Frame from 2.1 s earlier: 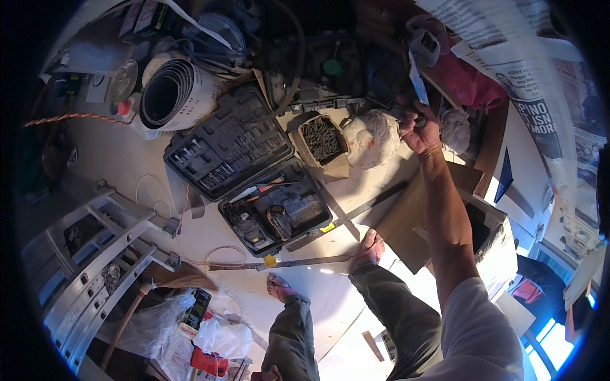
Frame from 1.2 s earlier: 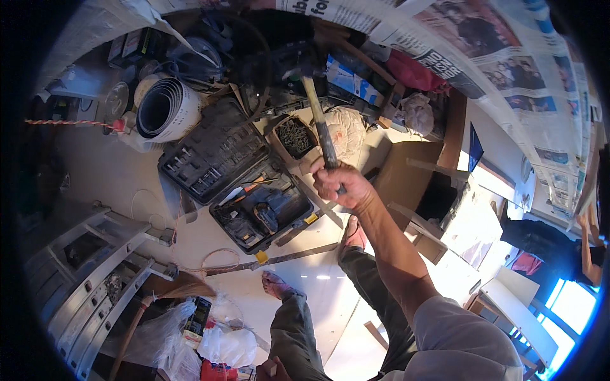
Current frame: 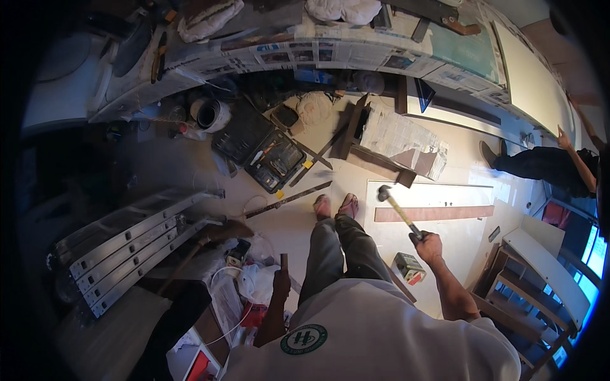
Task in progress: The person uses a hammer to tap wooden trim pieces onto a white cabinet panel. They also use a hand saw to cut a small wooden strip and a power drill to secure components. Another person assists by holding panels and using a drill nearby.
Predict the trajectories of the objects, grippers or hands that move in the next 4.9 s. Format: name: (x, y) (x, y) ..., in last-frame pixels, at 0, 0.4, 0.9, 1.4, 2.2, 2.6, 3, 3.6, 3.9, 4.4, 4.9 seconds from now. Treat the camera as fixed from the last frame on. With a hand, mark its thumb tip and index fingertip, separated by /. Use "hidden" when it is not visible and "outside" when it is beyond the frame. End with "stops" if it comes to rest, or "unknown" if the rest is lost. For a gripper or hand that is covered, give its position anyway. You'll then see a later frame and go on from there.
claw hammer with yellow handle: (401, 213) (465, 216) (460, 214) (478, 186) (478, 152) (488, 113) (494, 96) (517, 100) (529, 125) (510, 158) (509, 162)
small plywood block: (284, 266) (263, 210) (274, 212) (296, 125) hidden hidden hidden hidden outside outside outside
left hand: (285, 267)/(287, 275) (261, 210)/(264, 221) (276, 214)/(273, 211) (298, 134)/(290, 128) unknown
right hand: (410, 236)/(418, 242) (441, 233)/(440, 245) (443, 232)/(439, 245) (463, 204)/(461, 220) (467, 168)/(464, 185) (479, 123)/(479, 141) (484, 100)/(483, 117) (511, 109)/(514, 129) (519, 131)/(517, 156) (500, 160)/(493, 176) (500, 164)/(495, 179)

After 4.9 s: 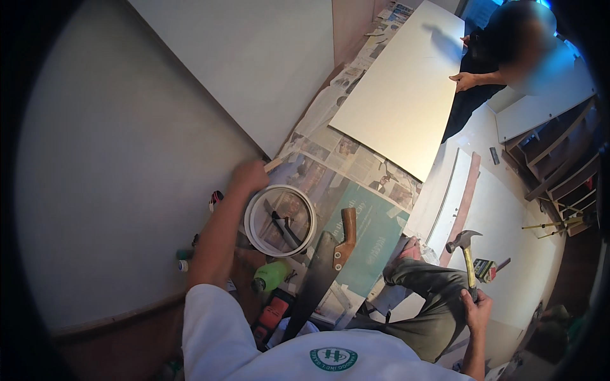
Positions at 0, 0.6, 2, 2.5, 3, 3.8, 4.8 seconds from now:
small plywood block: (268, 167) (244, 162) (253, 146) (253, 144) (252, 149) (249, 154) (251, 147)
left hand: (263, 176)/(260, 170) (252, 165)/(240, 158) (254, 139)/(247, 145) (251, 140)/(253, 149) (247, 147)/(241, 136) (246, 153)/(240, 148) (248, 147)/(240, 143)

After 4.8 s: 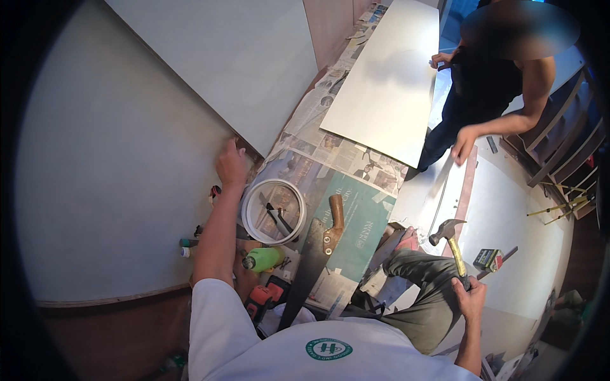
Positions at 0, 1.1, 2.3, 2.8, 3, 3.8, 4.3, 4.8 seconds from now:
claw hammer with yellow handle: (457, 255) (456, 252) (453, 250) (455, 250) (454, 250) (455, 249) (456, 247) (444, 238)
small plywood block: (245, 148) (245, 162) (244, 154) (246, 150) (243, 150) (242, 145) (195, 97) (192, 99)
left hand: (243, 148)/(235, 144) (235, 157)/(233, 156) (240, 152)/(231, 151) (253, 151)/(246, 160) (248, 150)/(245, 159) (242, 143)/(241, 154) (199, 97)/(200, 115) (198, 105)/(181, 84)
right hand: (454, 280)/(463, 292) (455, 278)/(462, 289) (452, 276)/(462, 287) (453, 276)/(464, 288) (455, 276)/(465, 288) (455, 275)/(464, 287) (456, 273)/(467, 285) (449, 264)/(460, 271)

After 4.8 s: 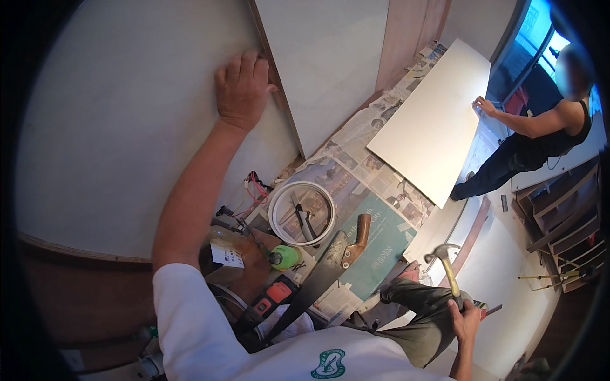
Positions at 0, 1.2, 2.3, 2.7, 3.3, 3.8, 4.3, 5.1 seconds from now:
claw hammer with yellow handle: (451, 277) (291, 141) (294, 142) (294, 148) (300, 149) (291, 150) (301, 139) (287, 145)
small plywood block: (267, 78) (269, 64) (269, 84) (269, 88) (281, 97) (282, 102) (283, 99) (279, 97)
left hand: (269, 86)/(263, 60) (265, 63)/(261, 58) (263, 56)/(261, 53) (265, 57)/(262, 54) (276, 89)/(271, 83) (277, 87)/(272, 79) (275, 87)/(272, 79) (270, 73)/(270, 74)
right hand: (450, 302)/(457, 310) (314, 161)/(326, 158) (313, 163)/(324, 162) (315, 164)/(328, 165) (324, 169)/(336, 168) (312, 165)/(325, 164) (320, 156)/(330, 157) (309, 162)/(320, 161)

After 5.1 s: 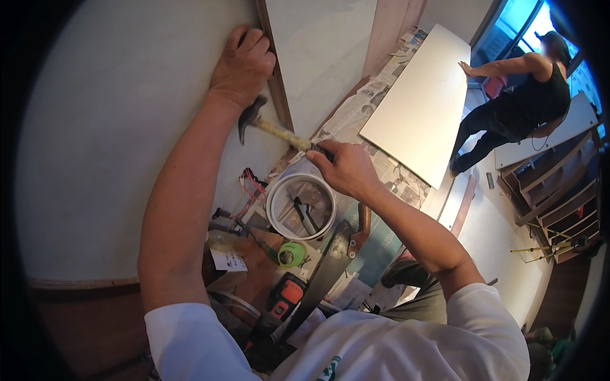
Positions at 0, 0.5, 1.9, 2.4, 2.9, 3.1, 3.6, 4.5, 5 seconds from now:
claw hammer with yellow handle: (286, 136) (294, 124) (296, 166) (296, 166) (297, 164) (294, 163) (303, 156) (301, 150) (344, 199)
small plywood block: (274, 86) (274, 78) (279, 103) (280, 108) (283, 113) stops
left hand: (265, 60)/(264, 62) (268, 73)/(264, 62) (273, 88)/(269, 88) (275, 92)/(271, 93) (277, 98)/(273, 99) (277, 97)/(273, 99) (278, 97)/(275, 98) (277, 98)/(275, 99) (278, 106)/(275, 101)
right hand: (312, 153)/(321, 151) (317, 144)/(326, 145) (317, 176)/(326, 175) (317, 177)/(327, 179) (316, 173)/(324, 171) (313, 176)/(321, 173) (318, 170)/(327, 171) (319, 167)/(328, 168) (360, 213)/(365, 212)

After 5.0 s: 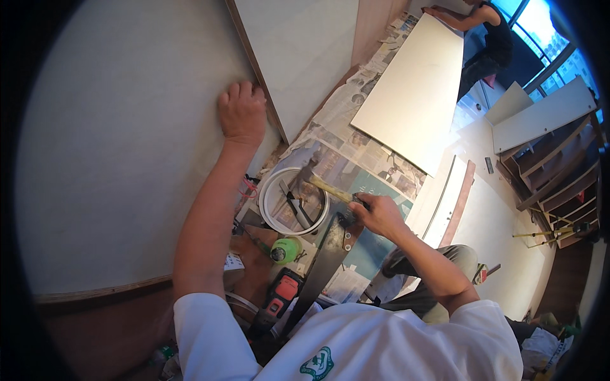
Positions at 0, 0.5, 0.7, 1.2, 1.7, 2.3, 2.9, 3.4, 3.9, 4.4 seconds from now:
claw hammer with yellow handle: (335, 191) (373, 205) (370, 209) (386, 219) (378, 219) (327, 188) (295, 172) (294, 166) (289, 172) (288, 170)
small plywood block: (267, 110) (262, 108) (265, 107) (271, 122) (270, 124) (275, 125) stops
left hand: (261, 102)/(258, 97) (259, 98)/(255, 94) (261, 97)/(256, 93) (262, 115)/(261, 110) (266, 125)/(265, 113) (262, 127)/(266, 115) (258, 126)/(264, 117) (264, 121)/(263, 121) stops
right hand: (352, 205)/(358, 204) (389, 220)/(394, 217) (387, 225)/(391, 222) (399, 233)/(404, 229) (393, 235)/(396, 230) (348, 202)/(353, 201) (312, 179)/(319, 181) (305, 174)/(314, 176) stops

